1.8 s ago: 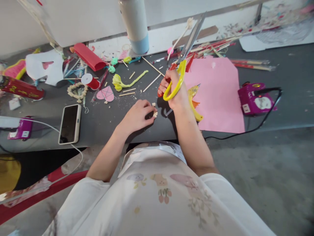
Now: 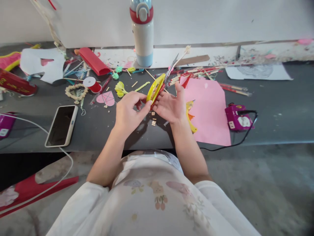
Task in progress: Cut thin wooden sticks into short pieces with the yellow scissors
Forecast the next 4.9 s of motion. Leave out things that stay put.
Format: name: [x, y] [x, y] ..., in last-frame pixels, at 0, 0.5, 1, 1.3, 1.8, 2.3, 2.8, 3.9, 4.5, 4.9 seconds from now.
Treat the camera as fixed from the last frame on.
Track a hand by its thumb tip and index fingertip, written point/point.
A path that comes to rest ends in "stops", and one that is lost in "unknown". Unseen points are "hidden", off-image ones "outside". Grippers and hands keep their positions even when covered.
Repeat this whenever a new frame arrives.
yellow and red scissors: [162, 80] [174, 83] [175, 84] [173, 86] [170, 87] stops
left hand: [150, 102]/[148, 102] [159, 113]/[158, 109] [144, 118]/[146, 117] [155, 117]/[154, 114] [155, 116]/[153, 113] [154, 114]/[152, 113] stops
right hand: [173, 80]/[158, 90] [159, 86]/[163, 94] [159, 85]/[163, 94] [157, 87]/[161, 95] [155, 89]/[159, 96] [154, 90]/[159, 98] [154, 89]/[158, 96] [153, 92]/[157, 98] stops

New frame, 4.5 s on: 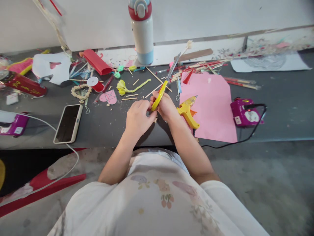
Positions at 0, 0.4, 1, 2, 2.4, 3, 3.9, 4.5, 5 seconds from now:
yellow and red scissors: [166, 82] [168, 81] [168, 81] [167, 82] [168, 82] [171, 85] [173, 84] [175, 84] [176, 84]
left hand: [152, 111]/[150, 112] [153, 111]/[152, 111] [151, 113]/[152, 110] [154, 113]/[152, 110] [154, 111]/[153, 106] [152, 110]/[155, 103] [145, 111]/[145, 102] [147, 105]/[148, 107] [134, 101]/[136, 97]
right hand: [151, 88]/[156, 95] [152, 87]/[157, 95] [153, 89]/[157, 94] [153, 90]/[157, 96] [153, 88]/[157, 96] [155, 86]/[157, 95] [158, 83]/[160, 92] [160, 81]/[161, 92] [161, 82]/[161, 92]

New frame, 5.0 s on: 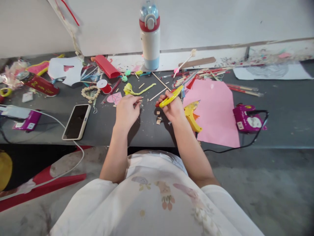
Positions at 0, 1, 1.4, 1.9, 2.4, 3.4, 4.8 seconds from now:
left hand: [140, 102]/[142, 99] [153, 116]/[157, 112] [153, 121]/[160, 117] [157, 123]/[160, 120] [154, 125]/[155, 123] [155, 124]/[157, 122] [141, 99]/[141, 101]

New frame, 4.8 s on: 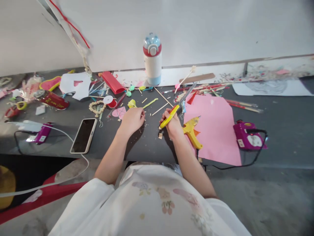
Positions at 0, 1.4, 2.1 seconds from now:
yellow and red scissors: [177, 107] [162, 109] hidden
short thin wooden stick: hidden [136, 100] [144, 108]
left hand: [144, 115]/[144, 117] [136, 102]/[136, 101] [144, 110]/[145, 108]
right hand: [164, 110]/[168, 110] [155, 117]/[159, 115] unknown

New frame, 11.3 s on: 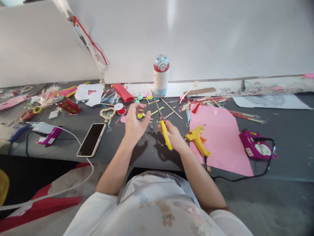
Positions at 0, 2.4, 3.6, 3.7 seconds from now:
yellow and red scissors: [161, 119] [162, 109] [161, 112] [161, 112]
left hand: [151, 113]/[145, 108] [173, 133]/[164, 107] [169, 142]/[165, 111] [169, 142]/[165, 110]
right hand: [159, 128]/[161, 128] [157, 119]/[158, 119] [158, 123]/[163, 124] [159, 123]/[163, 124]

